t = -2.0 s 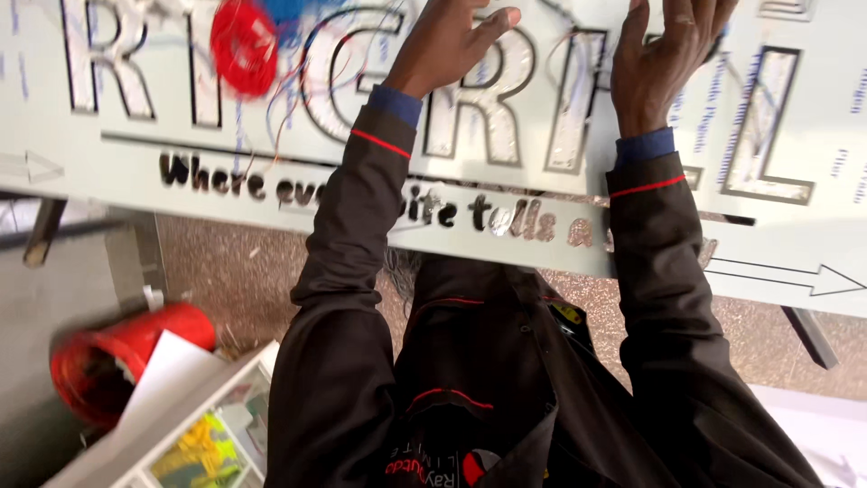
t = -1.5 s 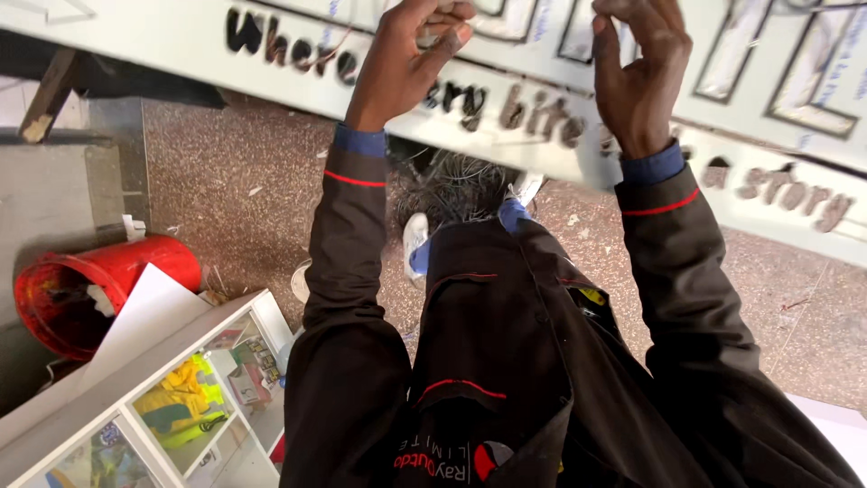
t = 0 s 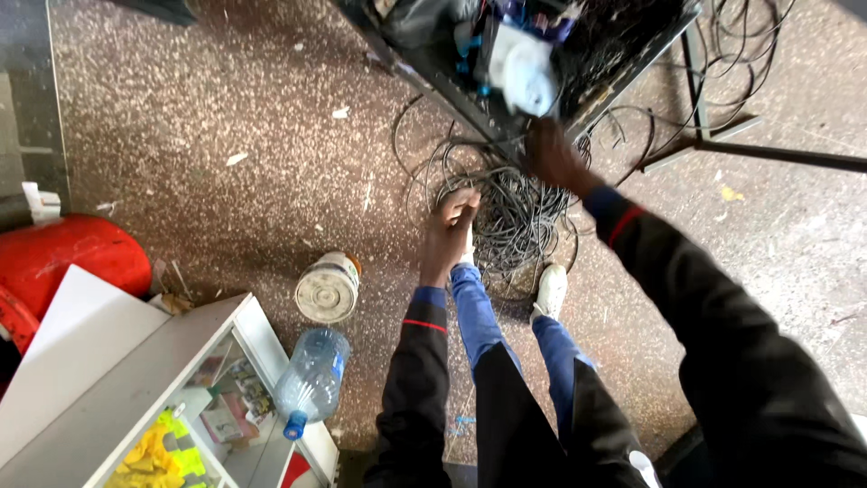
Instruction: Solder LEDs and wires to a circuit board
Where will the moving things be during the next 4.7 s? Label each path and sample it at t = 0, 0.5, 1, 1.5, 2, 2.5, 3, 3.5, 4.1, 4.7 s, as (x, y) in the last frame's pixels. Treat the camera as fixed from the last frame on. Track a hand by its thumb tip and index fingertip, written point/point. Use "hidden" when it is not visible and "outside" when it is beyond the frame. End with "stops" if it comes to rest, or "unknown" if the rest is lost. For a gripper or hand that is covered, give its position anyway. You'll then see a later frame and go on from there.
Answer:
white plastic LED strip reel: (528, 81) (520, 155) (478, 192) (448, 192) (535, 214) (555, 131) (592, 81) (622, 96) stops
black power supply box: hidden (527, 82) (494, 109) (493, 127) (598, 169) (592, 98) (556, 141) (520, 103) stops
left hand: (481, 200)/(474, 186) (489, 167)/(485, 154) (447, 207)/(454, 189) (412, 221)/(419, 198) (486, 208)/(487, 192) (510, 156)/(497, 128) (538, 166)/(512, 108) (515, 236)/(520, 210) (563, 467)/(560, 415) unknown
right hand: (512, 149)/(522, 141) (514, 198)/(497, 187) (513, 155)/(493, 96) (503, 138)/(506, 110) (600, 192)/(623, 170) (611, 110)/(596, 113) (656, 98)/(687, 58) (701, 215)/(706, 180) outside unknown

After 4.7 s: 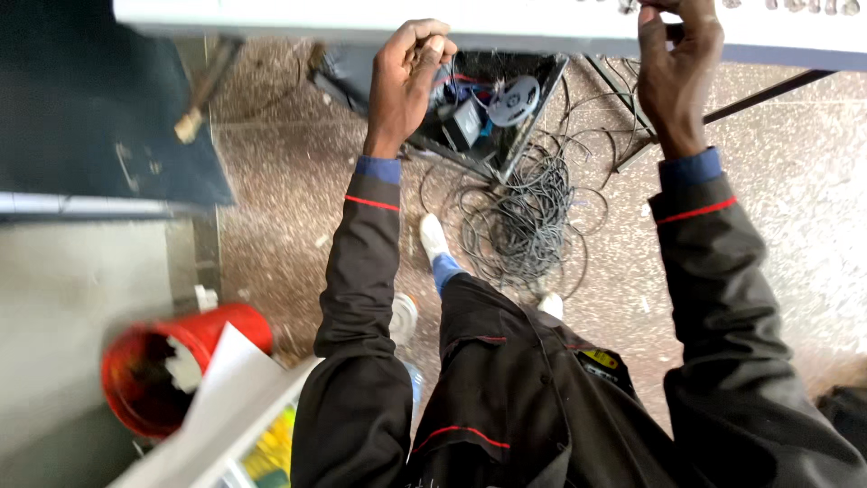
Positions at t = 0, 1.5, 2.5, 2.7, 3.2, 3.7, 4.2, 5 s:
left hand: (440, 43)/(450, 33) outside outside outside outside outside outside outside
right hand: (650, 8)/(640, 3) outside outside outside outside outside outside outside

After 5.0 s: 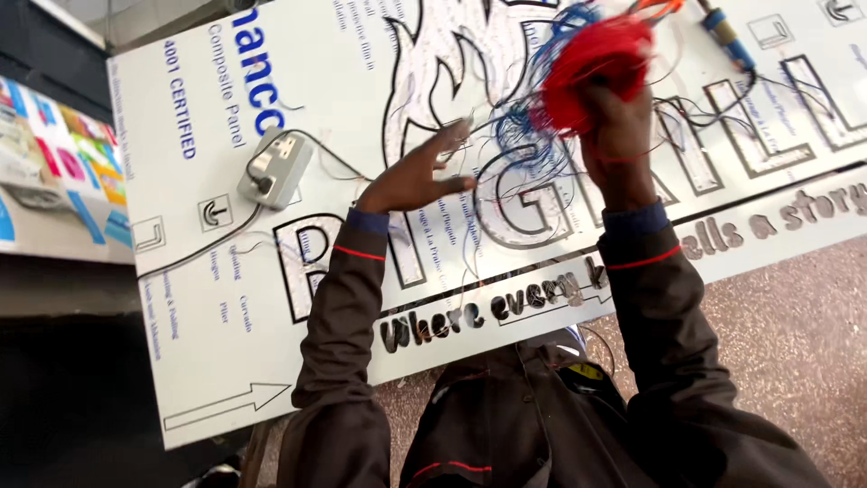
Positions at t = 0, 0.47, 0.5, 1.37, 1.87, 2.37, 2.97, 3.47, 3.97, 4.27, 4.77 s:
red wire coil: (596, 70) (799, 8) (805, 5) outside hidden hidden outside stops
tangled blue wire bundle: (542, 108) (729, 45) (733, 51) outside hidden hidden outside stops
left hand: (474, 183)/(467, 120) (615, 119)/(614, 78) (638, 112)/(634, 66) (797, 31)/(791, 45) (759, 45)/(760, 48) (812, 29)/(825, 18) (736, 72)/(732, 76) (741, 39)/(731, 47) (735, 42)/(727, 51) (729, 50)/(713, 62) (734, 54)/(715, 57)
right hand: (578, 93)/(586, 56) outside outside outside unknown

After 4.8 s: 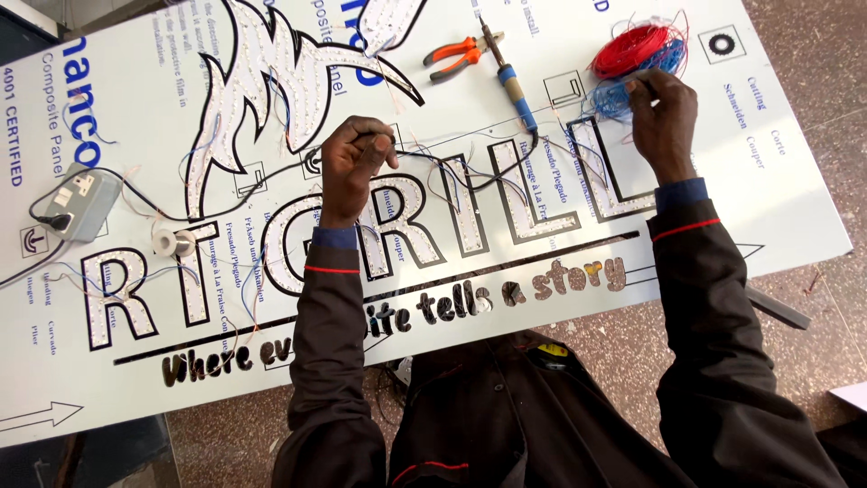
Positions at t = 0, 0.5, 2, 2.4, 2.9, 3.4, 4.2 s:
left hand: (387, 139)/(389, 136) (380, 138)/(381, 130) (422, 164)/(423, 141) (409, 175)/(404, 139) (396, 172)/(390, 136) (351, 177)/(359, 162) (384, 195)/(391, 194)
right hand: (628, 82)/(623, 87) (636, 86)/(635, 65) (432, 160)/(437, 168) (423, 177)/(426, 183) (416, 179)/(421, 184) (413, 167)/(420, 173) (446, 189)/(454, 194)

